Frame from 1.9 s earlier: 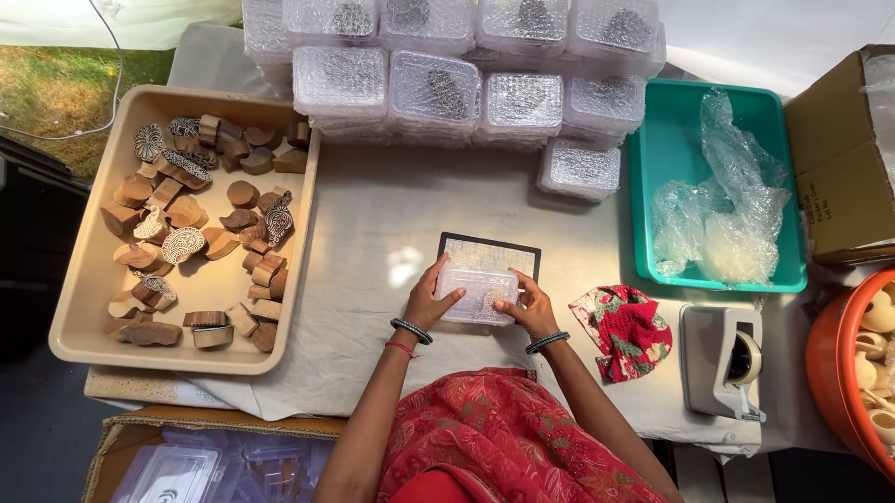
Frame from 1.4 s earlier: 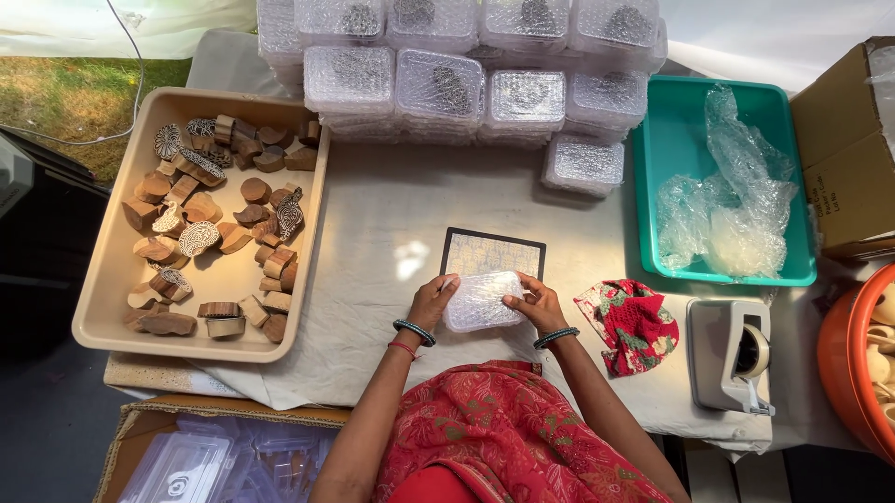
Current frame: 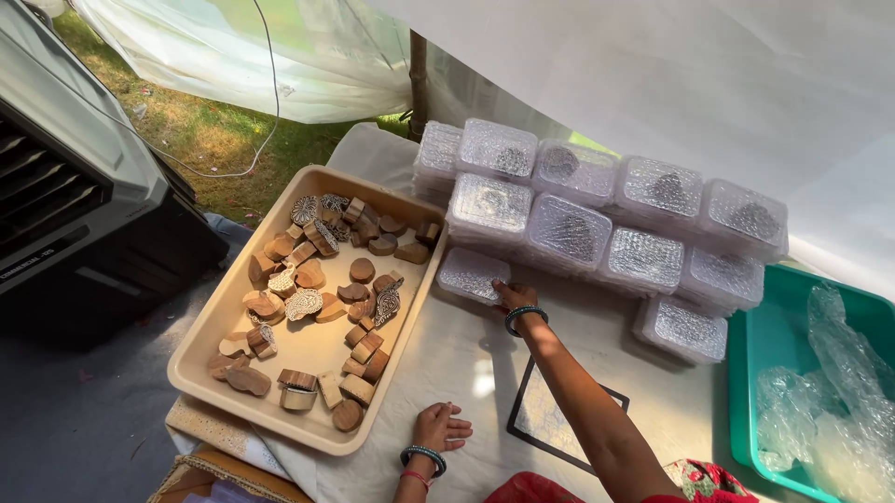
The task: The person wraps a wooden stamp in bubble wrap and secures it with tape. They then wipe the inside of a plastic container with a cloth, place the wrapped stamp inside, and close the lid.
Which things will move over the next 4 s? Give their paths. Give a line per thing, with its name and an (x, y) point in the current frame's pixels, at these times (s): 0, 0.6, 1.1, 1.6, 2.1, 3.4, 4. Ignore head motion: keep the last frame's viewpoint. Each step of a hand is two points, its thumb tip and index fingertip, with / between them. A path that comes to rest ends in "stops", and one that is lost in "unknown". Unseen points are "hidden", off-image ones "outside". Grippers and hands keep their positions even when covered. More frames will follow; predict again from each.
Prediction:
red floral cloth: (706, 483) (706, 483) (706, 483) (706, 483) outside (677, 465) (699, 488)
left hand: (448, 401)/(460, 411) (448, 398)/(458, 411) (449, 403)/(460, 416) (447, 402)/(454, 411) (479, 423)/(467, 400) outside outside
right hand: (494, 278)/(499, 285) (471, 295)/(489, 267) (474, 288)/(455, 270) (564, 444)/(566, 411) outside (704, 485)/(717, 473) (726, 487)/(730, 465)

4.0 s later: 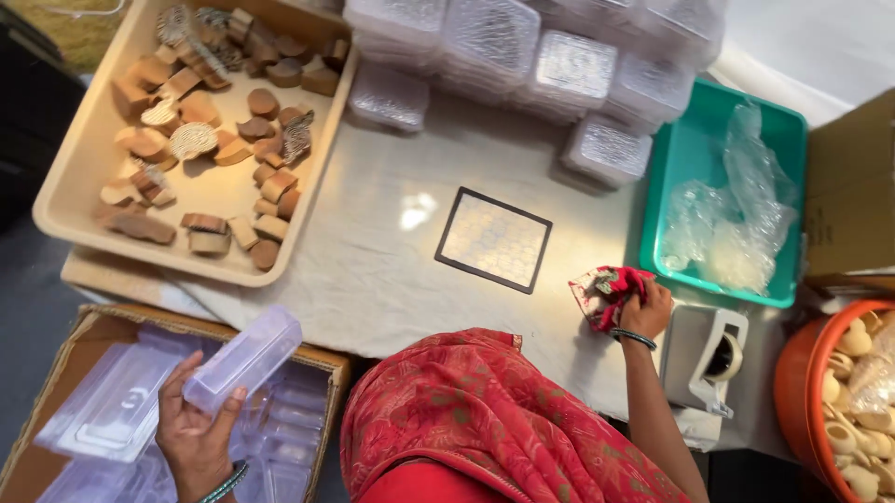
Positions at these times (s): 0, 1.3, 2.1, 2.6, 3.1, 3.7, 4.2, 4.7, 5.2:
empty clear hinged plastic box: (243, 359) (544, 269) (537, 282) (529, 282) (525, 282) (524, 283) (501, 255) (490, 252) (488, 246)
red floral cloth: (611, 296) (588, 252) (588, 252) (588, 252) (588, 252) (588, 252) (588, 252) (588, 252) (579, 263)
left hand: (253, 387)/(215, 363) (530, 292)/(504, 205) (513, 269)/(514, 235) (517, 247)/(519, 245) (515, 249)/(520, 248) (512, 251)/(521, 247) (481, 227)/(482, 220) (473, 225)/(474, 221) (462, 221)/(463, 217)
right hand: (638, 295)/(643, 277) (542, 300)/(562, 255) (572, 276)/(570, 272) (564, 282)/(573, 261) (556, 282)/(562, 277) (563, 277)/(570, 278) (657, 402)/(652, 395) (647, 455)/(660, 467) (534, 270)/(582, 230)

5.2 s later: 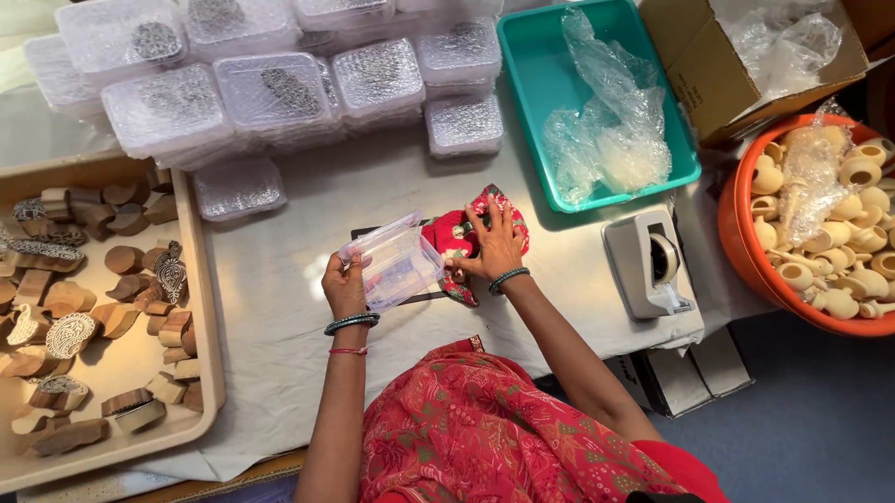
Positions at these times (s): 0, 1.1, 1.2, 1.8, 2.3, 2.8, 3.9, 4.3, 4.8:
empty clear hinged plastic box: (394, 263) (418, 256) (429, 259) (415, 261) (416, 255) (398, 257) (373, 280) (368, 252) (370, 241)
red floral cloth: (473, 240) (433, 210) (411, 211) (405, 207) (404, 223) (441, 220) (380, 250) (403, 278) (423, 269)
left hand: (357, 254)/(357, 249) (389, 241)/(395, 238) (401, 246)/(405, 239) (389, 244)/(394, 231) (374, 236)/(394, 227) (336, 250)/(364, 240) (385, 260)/(387, 250) (368, 238)/(365, 233) (364, 246)/(366, 252)
right hand: (446, 262)/(468, 204) (459, 222)/(452, 194) (407, 250)/(397, 228) (414, 236)/(402, 213) (404, 260)/(392, 240) (451, 204)/(449, 190) (386, 237)/(371, 221) (415, 260)/(408, 232) (420, 234)/(407, 218)

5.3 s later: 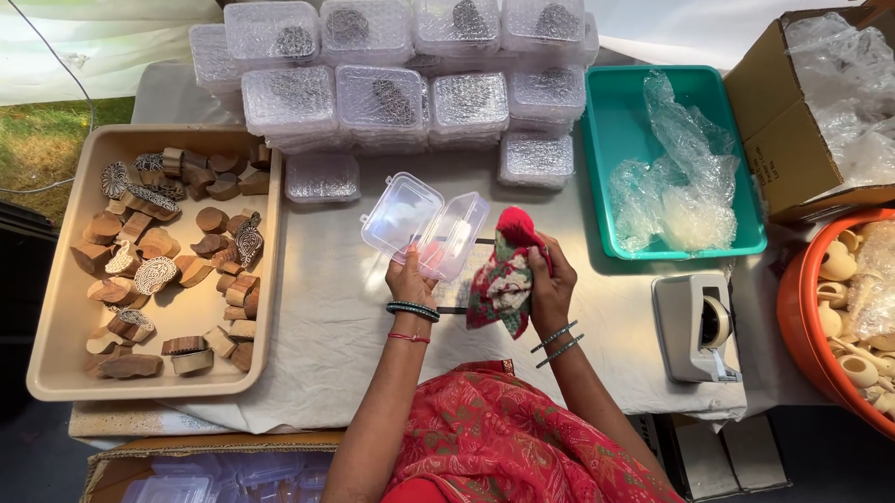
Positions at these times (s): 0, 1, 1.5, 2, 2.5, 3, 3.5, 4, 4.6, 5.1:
empty clear hinged plastic box: (427, 228) (455, 237) (467, 245) (448, 253) (460, 242) (485, 195) (492, 224) (478, 221) (482, 245) (479, 237)
red floral cloth: (506, 272) (477, 283) (523, 212) (544, 296) (478, 270) (487, 234) (504, 259) (487, 321) (527, 277) (514, 251)
left hand: (412, 246)/(412, 242) (448, 261)/(449, 250) (476, 282)/(479, 274) (421, 246)/(421, 238) (431, 240)/(446, 242) (457, 191)/(469, 194) (481, 211)/(475, 226) (455, 219)/(462, 228) (460, 232)/(476, 224) (461, 231)/(474, 225)
right hand: (525, 254)/(521, 235) (470, 323)/(470, 311) (509, 239)/(513, 219) (555, 265)/(555, 260) (455, 307)/(452, 284) (471, 264)/(458, 241) (486, 278)/(486, 267) (496, 309)/(470, 282) (525, 285)/(530, 255) (490, 277)/(495, 254)

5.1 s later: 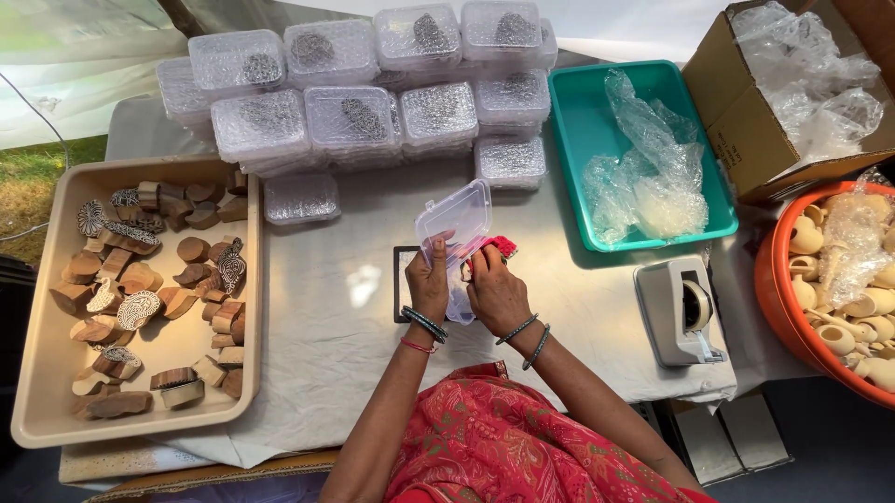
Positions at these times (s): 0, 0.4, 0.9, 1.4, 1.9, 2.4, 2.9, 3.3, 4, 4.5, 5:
empty clear hinged plastic box: (456, 245) (459, 237) (461, 270) (473, 277) (472, 297) (487, 309) (455, 259) (462, 258) (442, 242) (433, 251) (440, 245)
red floral cloth: (492, 254) (472, 313) (531, 286) (484, 257) (528, 242) (503, 280) (563, 269) (517, 251) (481, 274) (590, 280) (580, 279)
left hand: (437, 241)/(451, 233) (431, 234)/(453, 226) (447, 253)/(454, 243) (468, 283)/(467, 266) (459, 278)/(461, 277) (480, 286)/(476, 259) (422, 245)/(433, 250) (425, 242)/(434, 245) (435, 267)/(437, 252) (407, 256)/(413, 246) (409, 260)/(390, 248)
right hand: (471, 283)/(474, 259) (461, 287)/(454, 274) (532, 262)/(527, 249) (447, 283)/(446, 250) (548, 224)/(530, 209) (494, 262)/(477, 253) (584, 239)/(576, 221) (519, 259)/(515, 237) (462, 306)/(457, 294) (564, 303)/(581, 263) (478, 263)/(484, 264)

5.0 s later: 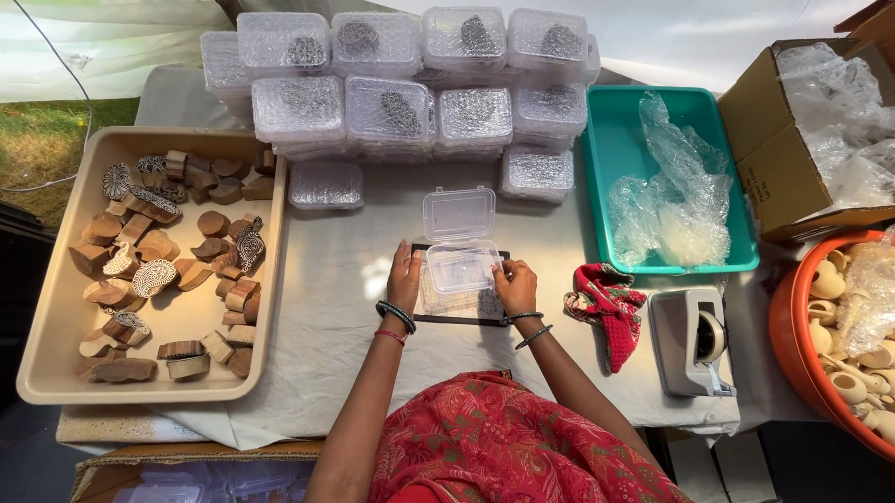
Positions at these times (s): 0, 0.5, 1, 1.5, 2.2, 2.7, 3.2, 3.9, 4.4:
empty clear hinged plastic box: (461, 243) (458, 245) (442, 248) (445, 245) (442, 239) (444, 239) (454, 232) stops
red floral cloth: (607, 310) (607, 310) (607, 310) (607, 310) (607, 310) (607, 310) (592, 294) (533, 306) (505, 305)
round carved wooden stamp: (155, 277) (155, 277) (155, 277) (155, 277) (178, 271) (210, 272) (403, 305) (507, 307) (499, 283)
left hand: (426, 255)/(408, 242) (445, 295)/(433, 269) (364, 354)/(357, 343) (183, 315)/(134, 303) (204, 285)/(177, 265) (171, 280)/(197, 261) (367, 284)/(412, 274) (499, 285)/(516, 304) (479, 261)/(503, 273)
right hand: (494, 267)/(499, 268) (488, 274)/(495, 275) (474, 273)/(483, 272) (483, 269)/(489, 270) (481, 269)/(492, 268) (480, 269)/(488, 269) (569, 320)/(588, 295) (538, 313)/(546, 293) (507, 323)/(510, 305)

